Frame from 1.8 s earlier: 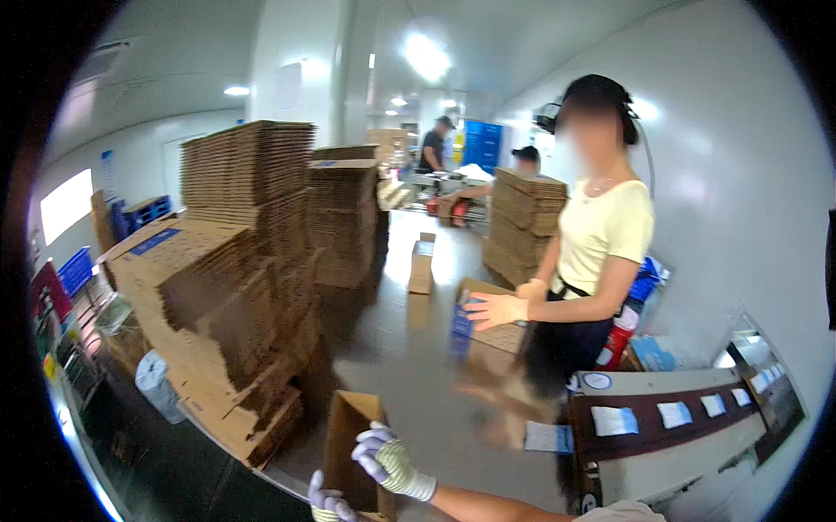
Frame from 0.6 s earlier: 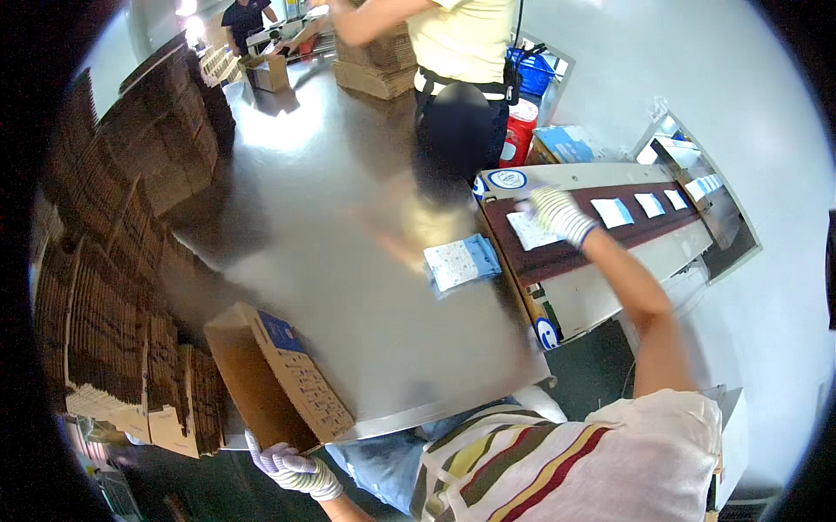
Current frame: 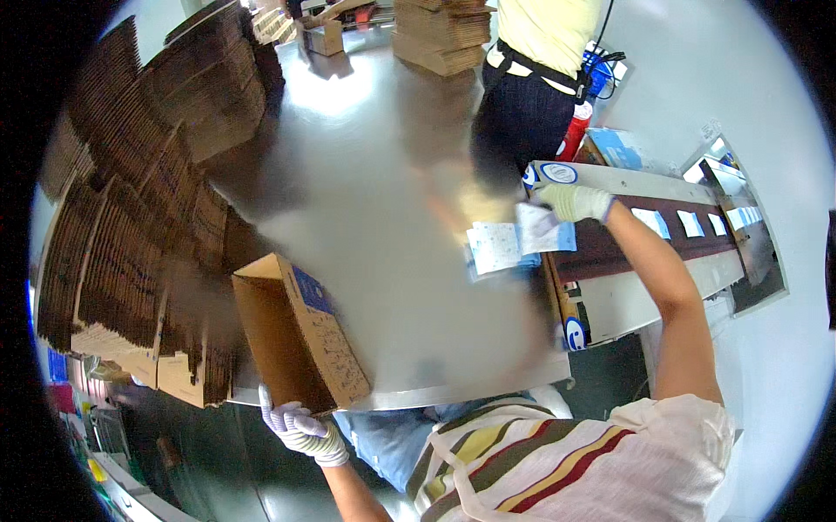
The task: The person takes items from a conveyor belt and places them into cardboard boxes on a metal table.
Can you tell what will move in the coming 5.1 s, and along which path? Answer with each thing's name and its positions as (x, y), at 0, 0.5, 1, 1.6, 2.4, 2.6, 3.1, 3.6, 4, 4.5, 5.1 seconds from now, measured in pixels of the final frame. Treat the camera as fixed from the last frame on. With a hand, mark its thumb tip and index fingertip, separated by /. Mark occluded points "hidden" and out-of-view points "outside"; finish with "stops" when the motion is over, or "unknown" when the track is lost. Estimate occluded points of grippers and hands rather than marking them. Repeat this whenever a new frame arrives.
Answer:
open cardboard box with blue label: (299, 337) (297, 336) (320, 305) (302, 319) (311, 305) (321, 305) (319, 309) (313, 313) (308, 318) (299, 320) (312, 319)
bunch of white and blue sachets: (513, 244) (482, 328) (387, 271) (340, 346) hidden hidden hidden hidden hidden hidden (367, 380)
bunch of white and blue sachets: hidden hidden (506, 251) (506, 251) (506, 251) (506, 251) (506, 251) (497, 277) (418, 280) (300, 319) (335, 332)
left hand: (292, 414)/(305, 417) (295, 410)/(310, 413) (358, 369)/(352, 381) (280, 348)/(278, 334) (366, 372)/(354, 360) (367, 358)/(354, 348) (365, 355)/(350, 343) (364, 358)/(348, 347) (369, 353)/(353, 344) (360, 345)/(348, 343) (330, 311)/(327, 310)
right hand: (548, 234)/(539, 206) (498, 328)/(483, 298) (393, 319)/(378, 269) (364, 370)/(349, 333) (355, 390)/(329, 315) (401, 358)/(384, 284) (522, 212)/(522, 195) (497, 292)/(488, 255) (435, 301)/(418, 245) (322, 321)/(303, 286) (357, 411)/(334, 387)

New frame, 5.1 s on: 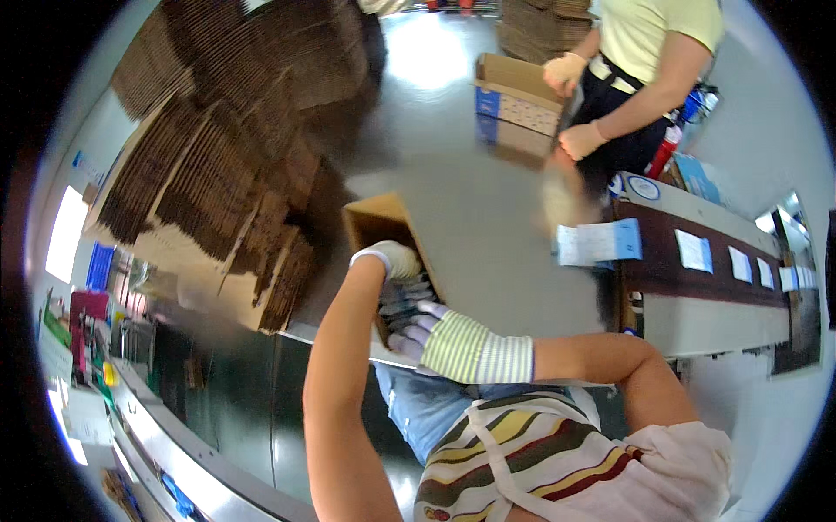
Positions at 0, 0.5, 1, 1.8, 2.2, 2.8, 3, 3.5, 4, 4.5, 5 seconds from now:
open cardboard box with blue label: (393, 270) (391, 287) (388, 289) (396, 285) (404, 280) (419, 294) (420, 291) (408, 265) (419, 84) (417, 16) (417, 16)
bunch of white and blue sachets: (584, 245) (584, 245) (584, 245) (530, 319) (492, 245) (353, 243) (360, 243) (390, 252) (417, 63) hidden hidden
left hand: (406, 270)/(403, 269) (420, 300)/(406, 283) (423, 301)/(408, 288) (425, 300)/(409, 285) (427, 299)/(411, 283) (435, 302)/(417, 293) (436, 298)/(420, 283) (434, 307)/(420, 290) (381, 297)/(385, 265) (184, 166)/(185, 128) (172, 114)/(170, 84)
right hand: (414, 366)/(397, 339) (502, 291)/(502, 260) (660, 245)/(654, 230) (533, 329)/(526, 312) (496, 255)/(488, 220) (386, 271)/(372, 207) (385, 279)/(363, 231) (439, 378)/(413, 351) (401, 158)/(395, 119) (426, 270)/(426, 240) (430, 276)/(431, 250)

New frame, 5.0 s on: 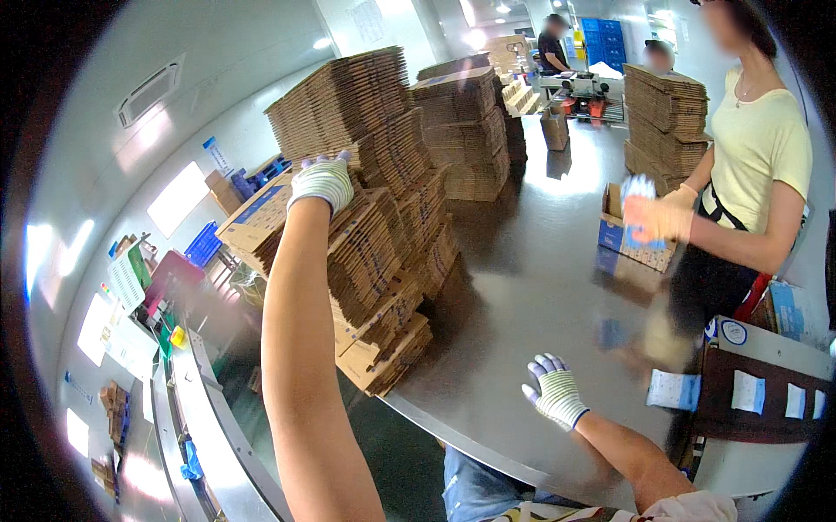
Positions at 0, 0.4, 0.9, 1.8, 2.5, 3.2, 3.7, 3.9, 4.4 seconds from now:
folding cardboard box with blue label: (272, 206) (273, 217) (437, 381) (506, 411) (488, 408) (478, 405) (508, 405) (499, 397) (495, 386)
left hand: (341, 184)/(341, 153) (312, 185)/(317, 168) (362, 467)/(344, 442) (459, 428)/(436, 401) (507, 428)/(475, 424) (501, 425)/(489, 396) (512, 450)/(510, 424) (475, 464)/(478, 444) (447, 439)/(449, 424)
right hand: (528, 387)/(535, 365) (527, 386)/(533, 366) (588, 323)/(583, 304) (588, 384)/(593, 351) (549, 391)/(556, 387) (542, 389)/(540, 360) (495, 435)/(501, 409) (485, 427)/(481, 406) (472, 478)/(461, 450)

